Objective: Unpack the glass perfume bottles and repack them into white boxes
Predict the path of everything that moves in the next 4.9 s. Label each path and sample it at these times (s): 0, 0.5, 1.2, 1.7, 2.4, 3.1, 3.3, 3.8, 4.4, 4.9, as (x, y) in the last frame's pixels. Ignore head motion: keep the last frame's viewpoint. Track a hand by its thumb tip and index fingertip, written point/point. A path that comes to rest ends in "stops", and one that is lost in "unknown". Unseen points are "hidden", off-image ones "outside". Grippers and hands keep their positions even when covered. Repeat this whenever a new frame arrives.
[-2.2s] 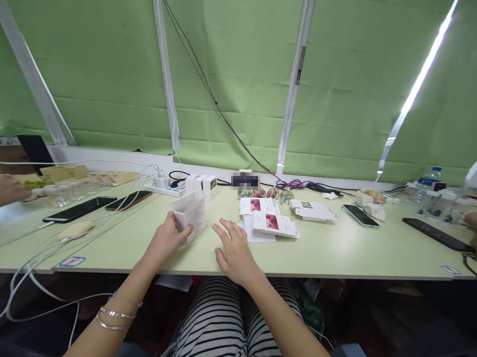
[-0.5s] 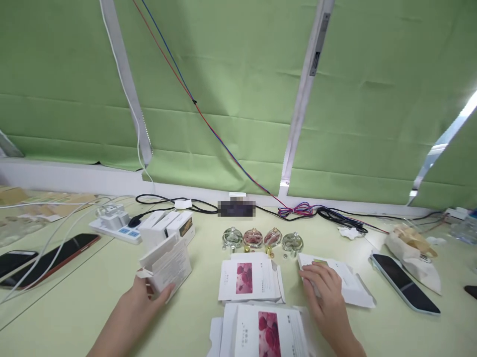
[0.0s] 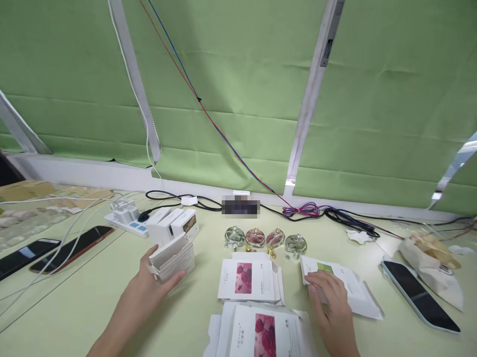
pale green glass perfume bottle: (235, 236) (235, 237) (238, 222) (208, 297) (210, 291) (209, 294) stops
left hand: (182, 265)/(154, 248) (178, 280)/(138, 261) (186, 311)/(191, 296) (196, 301)/(198, 278) (199, 297)/(204, 277) (200, 297)/(205, 282) (200, 297)/(206, 283) (200, 298)/(205, 285) (200, 296)/(205, 284) (167, 291)/(162, 281)
right hand: (314, 289)/(307, 283) (242, 242)/(237, 241) (233, 231)/(235, 224) (207, 278)/(212, 263) (206, 273)/(201, 272) (204, 284)/(200, 285) (203, 285)/(200, 287) (204, 284)/(205, 288) (204, 286)/(202, 289) (204, 304)/(199, 279)

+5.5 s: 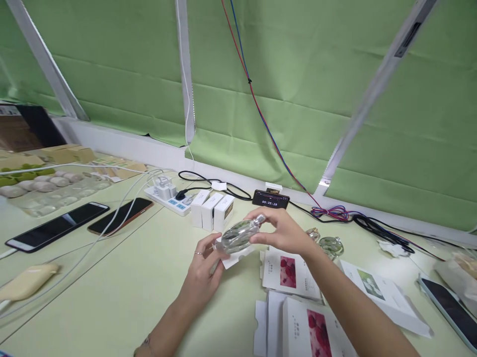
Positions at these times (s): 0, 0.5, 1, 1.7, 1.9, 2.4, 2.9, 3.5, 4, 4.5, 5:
white perfume box with inner liner: (233, 254) (233, 253) (234, 257) (235, 256) (236, 259) (236, 261) (237, 261) (239, 243) (239, 217) (235, 216) (237, 226)
pale green glass perfume bottle: (239, 236) (230, 247) (234, 256) hidden hidden hidden hidden hidden hidden hidden hidden
left hand: (217, 257)/(227, 261) (217, 259)/(230, 264) (222, 256)/(226, 263) (225, 256)/(224, 248) (226, 258)/(223, 247) (218, 258)/(222, 257) (220, 261)/(230, 260) (224, 255)/(229, 243) (224, 254)/(227, 243) (227, 255)/(230, 245) (224, 251)/(221, 235)
right hand: (249, 239)/(246, 225) (235, 255)/(229, 245) (246, 254)/(241, 245) (251, 250)/(247, 256) (248, 252)/(249, 258) (247, 254)/(244, 254) (247, 255)/(244, 259) (250, 241)/(249, 239) (230, 219)/(237, 209) (264, 217)/(261, 209) (240, 236)/(237, 207)

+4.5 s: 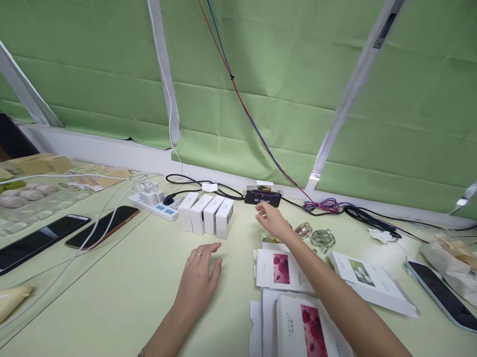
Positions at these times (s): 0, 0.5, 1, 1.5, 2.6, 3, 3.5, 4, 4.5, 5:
white perfume box with inner liner: (224, 218) (227, 228) (227, 252) (230, 250) (226, 252) (226, 254) (227, 253) (228, 253) (228, 253) (226, 256)
small shiny bottle cap: (264, 236) (264, 236) (260, 229) (257, 222) (236, 240) (226, 248) (226, 248) (226, 248) hidden hidden
left hand: (217, 258)/(220, 248) (214, 255)/(210, 239) (225, 263)/(223, 244) (229, 254)/(224, 231) (217, 255)/(218, 251) (219, 254)/(214, 239) (213, 250)/(219, 245) (213, 253)/(220, 252) (218, 246)/(222, 247) (222, 254)/(215, 242)
right hand: (255, 216)/(252, 208) (231, 238)/(227, 209) (253, 241)/(243, 219) (259, 221)/(255, 219) (232, 252)/(225, 260) (243, 251)/(231, 247) (245, 252)/(233, 248) (248, 254)/(235, 251) (248, 250)/(243, 250) (240, 252)/(236, 243)

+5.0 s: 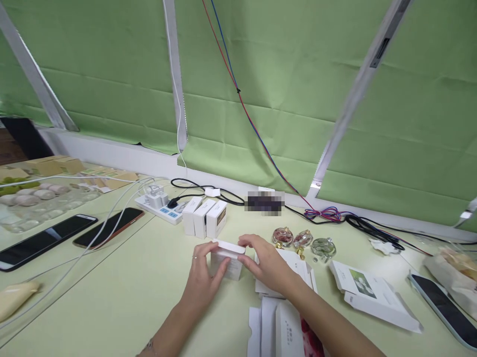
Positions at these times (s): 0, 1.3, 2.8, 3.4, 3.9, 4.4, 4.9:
white perfume box with inner liner: (227, 260) (226, 262) (227, 222) stops
white box with pink flower print: (282, 275) (282, 275) (282, 275) (282, 275) (281, 271) (221, 284) (221, 281)
left hand: (224, 257)/(218, 245) (208, 254)/(220, 253) (221, 257)/(227, 250) (229, 266)/(235, 259) (247, 284)/(250, 262) (217, 267)/(217, 252) (207, 300)/(227, 262)
right hand: (242, 256)/(237, 247) (238, 257)/(232, 259) (268, 218)/(268, 206) (326, 270)/(317, 261) (309, 270)/(301, 261) (273, 272)/(262, 264) (257, 280)/(248, 261)

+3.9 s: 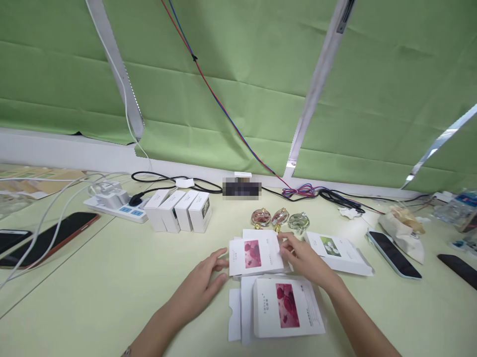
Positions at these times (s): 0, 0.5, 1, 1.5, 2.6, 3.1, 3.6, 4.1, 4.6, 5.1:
white box with pink flower print: (255, 254) (191, 279) (194, 276) (191, 275) (191, 277) (195, 274) (198, 271) (183, 267) (141, 285) (141, 285)
plain white inner box: (260, 233) (260, 233) (260, 233) (260, 233) (260, 233) (260, 233) (260, 233) (257, 244) (226, 267) (224, 269)
left hand: (223, 272)/(226, 251) (187, 263)/(188, 248) (181, 297)/(201, 255) (191, 298)/(205, 255) (182, 303)/(202, 260) (192, 308)/(205, 257) (195, 305)/(208, 257) (194, 284)/(198, 251) (217, 298)/(221, 256) (212, 296)/(222, 254)
right hand: (283, 247)/(276, 240) (247, 256)/(237, 251) (233, 267)/(224, 250) (236, 288)/(220, 248) (225, 300)/(221, 252) (221, 304)/(218, 256) (227, 280)/(223, 250) (263, 263)/(261, 244) (252, 283)/(241, 255) (237, 295)/(229, 243)

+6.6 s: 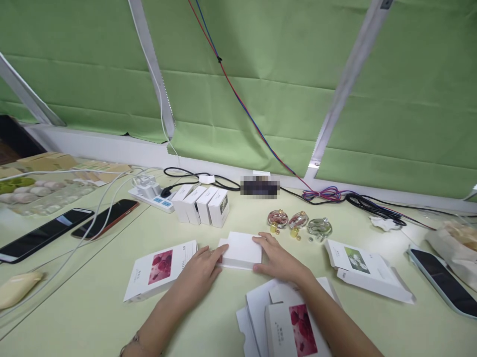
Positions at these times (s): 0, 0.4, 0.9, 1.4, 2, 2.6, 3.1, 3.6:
white box with pink flower print: (161, 270) (161, 270) (161, 270) (161, 270) (161, 270) (161, 270) (176, 261) (243, 258)
plain white inner box: (242, 251) (243, 253) (243, 253) (243, 252) (237, 235) (179, 237) (128, 245) (187, 252)
left hand: (216, 264)/(227, 248) (219, 263)/(229, 257) (219, 263)/(228, 260) (219, 263)/(228, 260) (224, 257)/(214, 225) (205, 248)/(194, 230) (172, 240)/(157, 222) (197, 285)/(220, 252)
right hand: (255, 271)/(253, 240) (259, 276)/(253, 243) (259, 278)/(253, 244) (257, 276)/(253, 244) (253, 263)/(257, 232) (241, 237)/(241, 219) (205, 278)/(197, 237) (258, 284)/(245, 240)

